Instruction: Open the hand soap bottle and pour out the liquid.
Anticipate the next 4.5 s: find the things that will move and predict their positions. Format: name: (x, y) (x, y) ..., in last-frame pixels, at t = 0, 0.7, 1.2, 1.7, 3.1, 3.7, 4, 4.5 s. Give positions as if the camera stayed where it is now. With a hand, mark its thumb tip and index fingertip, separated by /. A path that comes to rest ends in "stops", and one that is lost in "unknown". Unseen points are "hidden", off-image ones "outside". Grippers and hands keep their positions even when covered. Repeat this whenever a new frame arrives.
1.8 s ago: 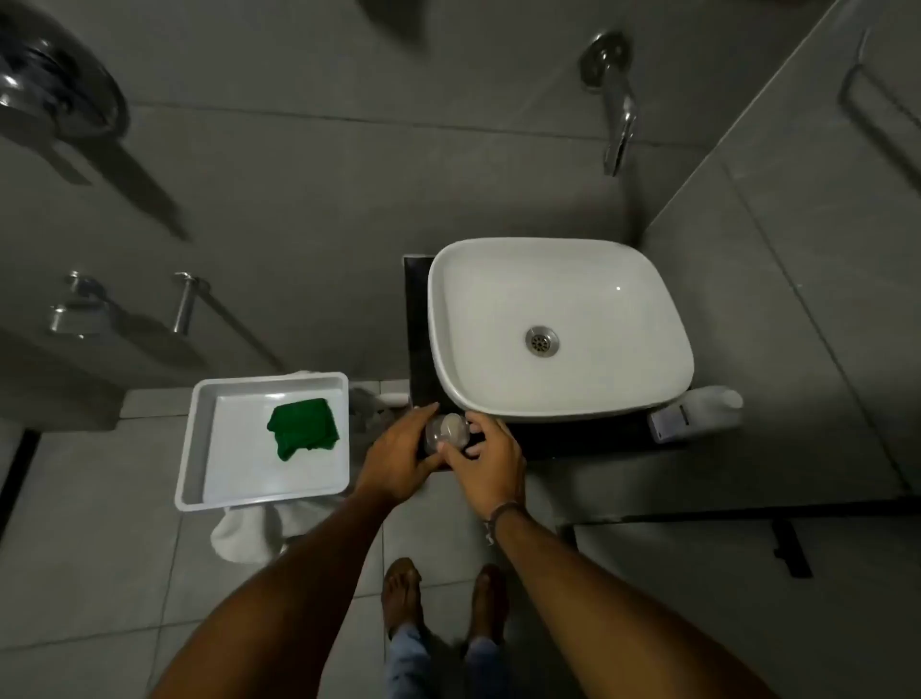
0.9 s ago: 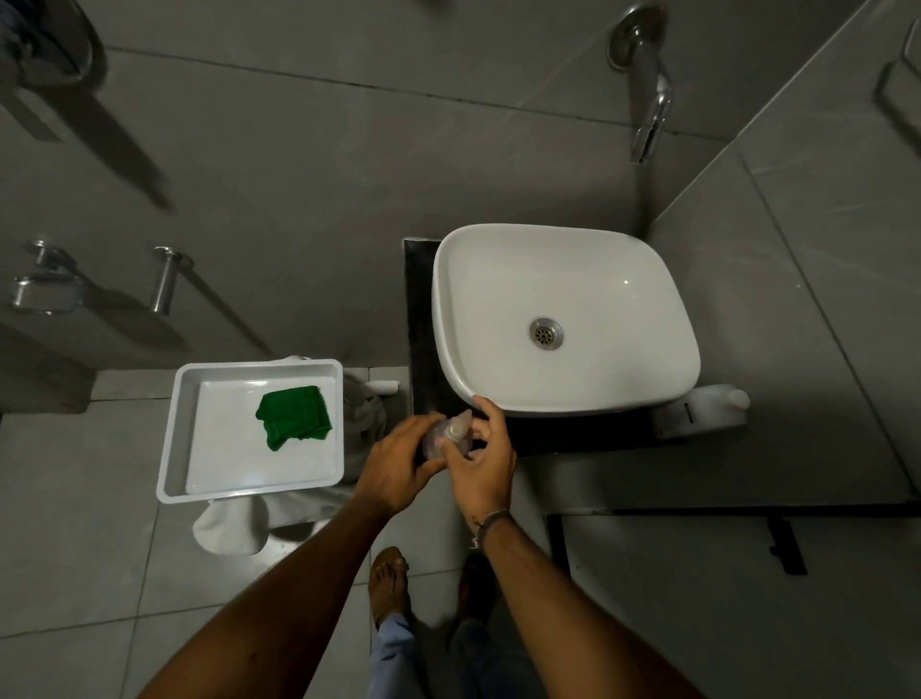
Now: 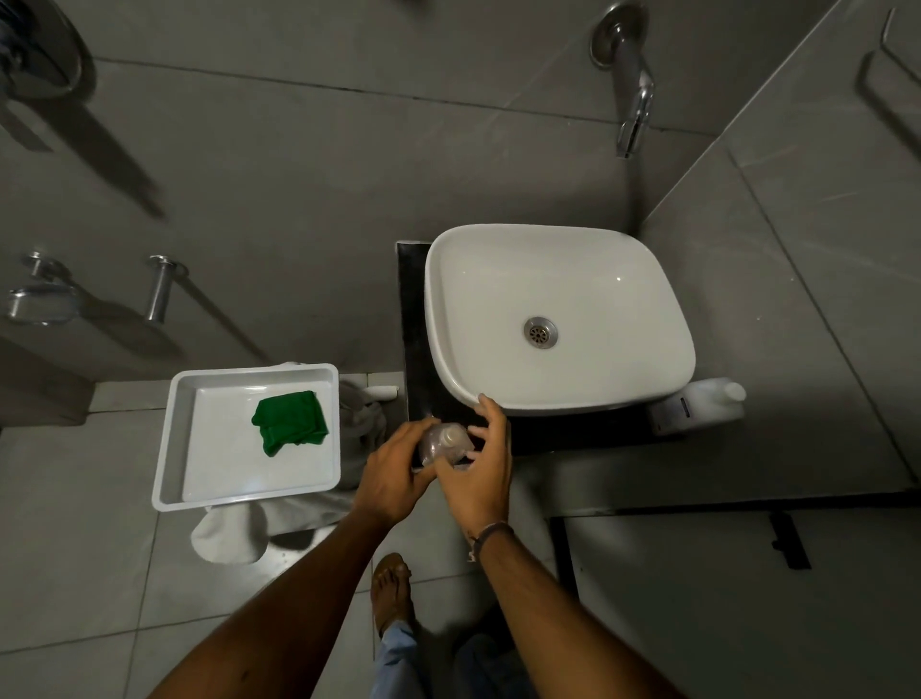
soap pump with tube: (452, 438) (454, 435) (562, 429) (520, 434) (509, 428) stops
white soap refill bottle: (696, 405) (696, 405) (696, 405) (696, 405) (696, 405) (715, 407) (713, 403) (728, 393)
white bottle cap: (734, 392) (734, 392) (734, 392) (734, 392) (734, 392) (743, 392) (734, 391) (770, 383)
left hand: (449, 456)/(437, 421) (448, 453)/(436, 421) (447, 462)/(433, 421) (453, 460)/(435, 422) (510, 477)/(481, 411) (726, 433)/(700, 378) (728, 423)/(703, 379) (796, 415)/(738, 380)
right hand: (434, 457)/(475, 397) (433, 447)/(487, 404) (562, 432)/(604, 426) (527, 422)/(560, 437) (562, 449)/(601, 470) (742, 430)/(771, 425) (737, 410)/(761, 402) (758, 379)/(777, 382)

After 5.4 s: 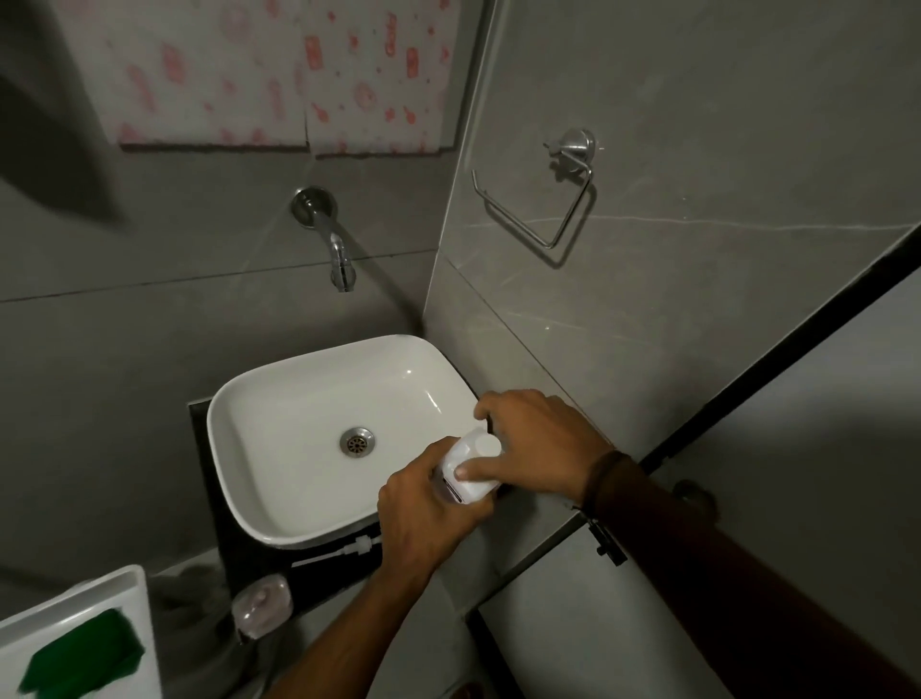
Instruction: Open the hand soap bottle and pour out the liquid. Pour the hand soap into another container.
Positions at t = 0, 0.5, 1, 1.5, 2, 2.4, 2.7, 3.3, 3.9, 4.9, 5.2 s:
small clear soap bottle: (262, 607) (262, 607) (262, 607) (262, 607) (262, 607) (262, 607) (262, 607) (262, 607) (254, 611) (44, 464) (47, 453)
white soap refill bottle: (469, 467) (446, 478) (440, 476) (412, 507) (400, 530) (401, 539) (404, 533) (396, 507) (367, 542) (183, 320) (183, 309)
white bottle cap: (488, 445) (465, 458) (460, 446) (486, 482) (460, 496) stops
left hand: (497, 486)/(465, 443) (474, 505)/(439, 455) (468, 493)/(435, 448) (444, 530)/(416, 472) (438, 551)/(411, 493) (439, 560)/(411, 503) (434, 552)/(407, 492) (371, 542)/(317, 470) (267, 629)/(243, 590) (68, 500)/outside (68, 486)/outside
right hand: (460, 468)/(473, 415) (448, 486)/(433, 433) (437, 461)/(438, 431) (484, 496)/(482, 486) (467, 489)/(463, 484) (465, 492)/(464, 492) (447, 551)/(449, 488) (354, 549)/(397, 481) (311, 586)/(357, 509) (150, 381)/(58, 271) (147, 356)/(66, 253)

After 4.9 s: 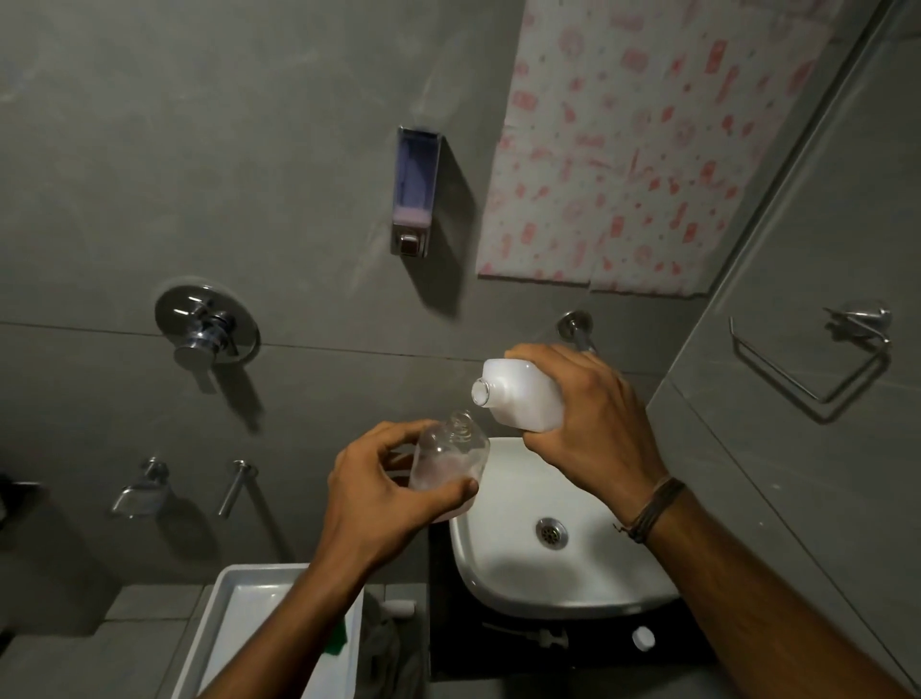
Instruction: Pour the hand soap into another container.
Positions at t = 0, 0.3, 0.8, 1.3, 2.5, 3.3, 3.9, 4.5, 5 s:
white soap refill bottle: (528, 395) (526, 386) (527, 378) (529, 375) (534, 372) (548, 371) stops
right hand: (523, 429)/(513, 357) (520, 414)/(511, 348) (530, 395)/(509, 346) (525, 395)/(510, 346) (539, 385)/(513, 348) (546, 388)/(526, 341) (552, 387)/(530, 341) stops

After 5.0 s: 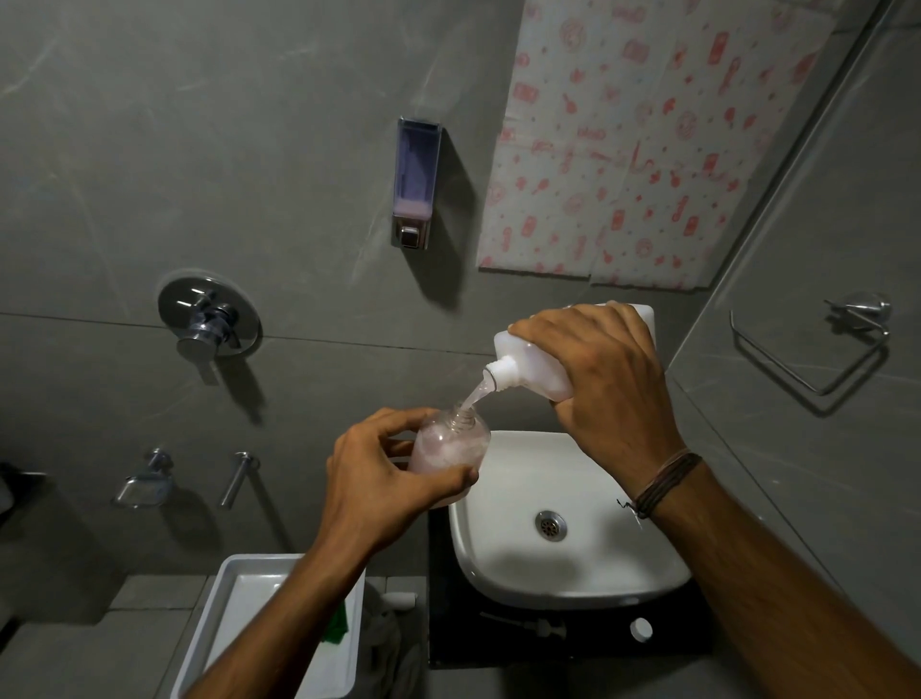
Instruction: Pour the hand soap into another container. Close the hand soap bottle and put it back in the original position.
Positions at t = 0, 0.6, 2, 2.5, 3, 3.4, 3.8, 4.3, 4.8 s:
small clear soap bottle: (450, 451) (447, 448) (516, 562) (553, 561) (564, 555) (561, 544) (510, 555) (450, 601) (432, 594)
white soap refill bottle: (547, 362) (542, 359) (682, 640) (713, 603) (715, 595) (712, 597) (701, 609) stops
left hand: (475, 477)/(444, 415) (472, 475)/(443, 413) (535, 622)/(526, 544) (567, 628)/(570, 558) (582, 611)/(572, 543) (580, 582)/(563, 522) (529, 594)/(510, 530) (469, 646)/(452, 576) (452, 629)/(433, 564)
right hand: (552, 379)/(525, 331) (548, 377)/(521, 329) (653, 640)/(699, 617) (682, 601)/(732, 608) (679, 595)/(735, 614) (668, 602)/(720, 614) (628, 651)/(644, 650) (538, 609)/(542, 629) (532, 624)/(530, 622)

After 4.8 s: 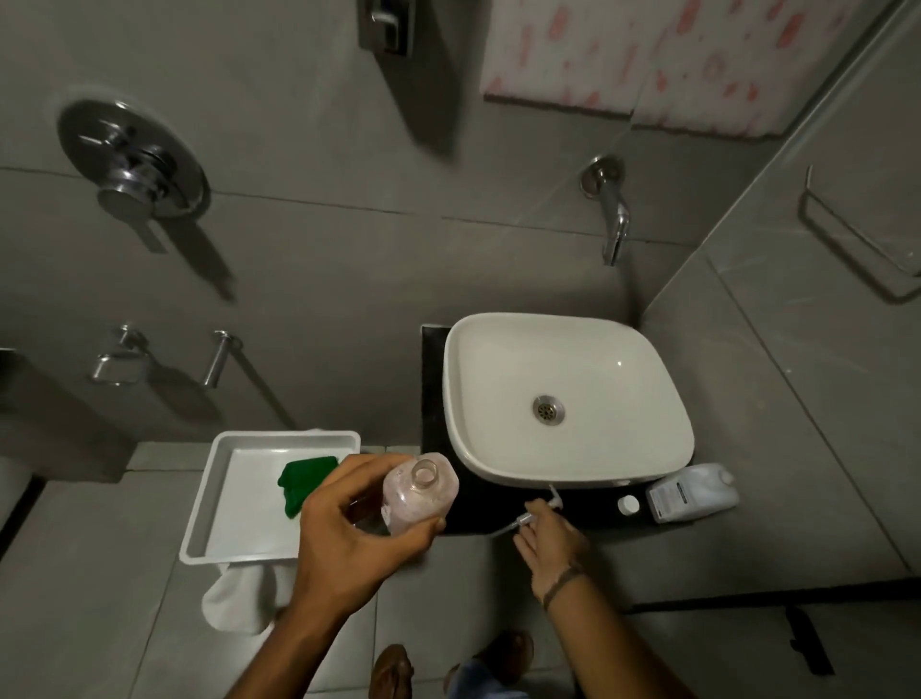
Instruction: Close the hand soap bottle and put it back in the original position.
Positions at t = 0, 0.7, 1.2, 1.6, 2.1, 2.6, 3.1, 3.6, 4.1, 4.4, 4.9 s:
small clear soap bottle: (419, 493) (386, 453) (355, 462) (356, 458) (368, 449) (371, 447) (379, 444) (389, 455) (386, 445) (387, 444) (418, 476)
soap pump with tube: (527, 517) (470, 333) (366, 413) (366, 408) (390, 409) (393, 407) (386, 393) (407, 404) (405, 405) (410, 407) (433, 449)
left hand: (441, 528)/(419, 462) (419, 474)/(385, 415) (390, 480)/(354, 417) (384, 475)/(345, 420) (401, 471)/(360, 416) (407, 472)/(372, 410) (416, 470)/(382, 410) (418, 480)/(391, 415) (419, 474)/(391, 409) (422, 472)/(395, 408) (438, 502)/(419, 441)
right hand: (525, 505)/(522, 502) (459, 348)/(474, 302) (350, 446)/(351, 402) (338, 461)/(374, 389) (375, 444)/(402, 338) (365, 436)/(401, 337) (368, 433)/(393, 344) (388, 435)/(400, 343) (378, 415)/(397, 376) (377, 409)/(408, 400) (446, 511)/(442, 446)

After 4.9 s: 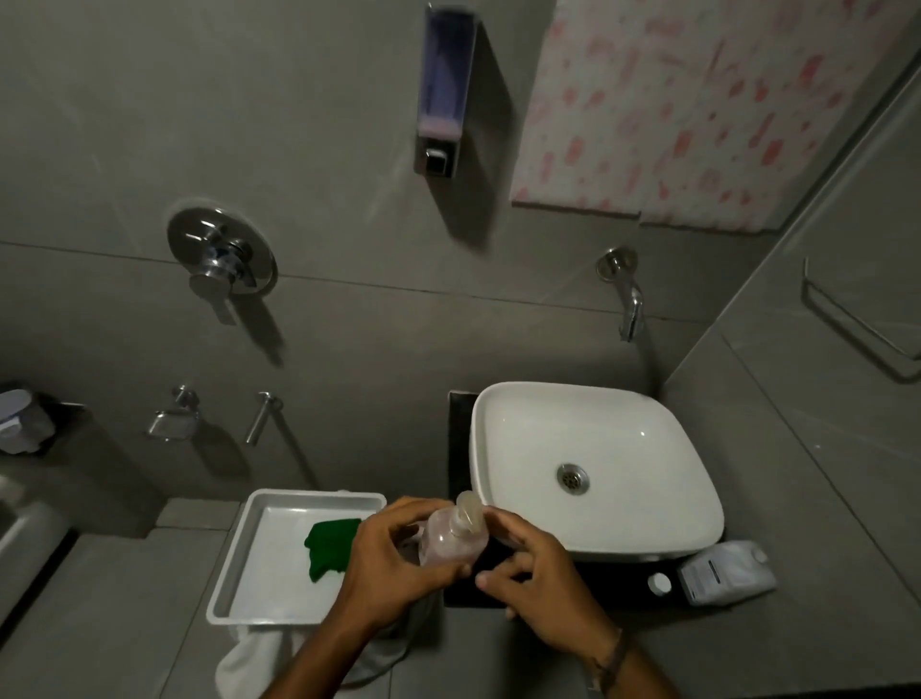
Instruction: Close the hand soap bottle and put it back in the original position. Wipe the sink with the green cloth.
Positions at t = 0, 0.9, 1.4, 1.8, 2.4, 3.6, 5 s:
small clear soap bottle: (452, 538) (477, 560) (477, 563) (477, 563) (477, 563) (477, 563) hidden
soap pump with tube: (468, 510) (481, 549) (484, 553) (484, 553) (484, 553) (484, 553) hidden
white soap refill bottle: (727, 574) (727, 574) (727, 574) (727, 574) (738, 568) (641, 494) (671, 597)
white bottle cap: (659, 584) (659, 584) (659, 584) (659, 584) (659, 584) (638, 430) (679, 506)
left hand: (470, 565)/(453, 503) (482, 588)/(469, 541) (471, 630)/(452, 579) (624, 640)/(617, 606) (682, 598)/(653, 571) (653, 448)/(653, 418) (669, 541)/(704, 510)
right hand: (477, 575)/(474, 509) (490, 589)/(496, 548) (516, 616)/(533, 577) (689, 629)/(731, 628) (707, 573)/(757, 571) (591, 520)/(647, 455) (625, 686)/(659, 526)

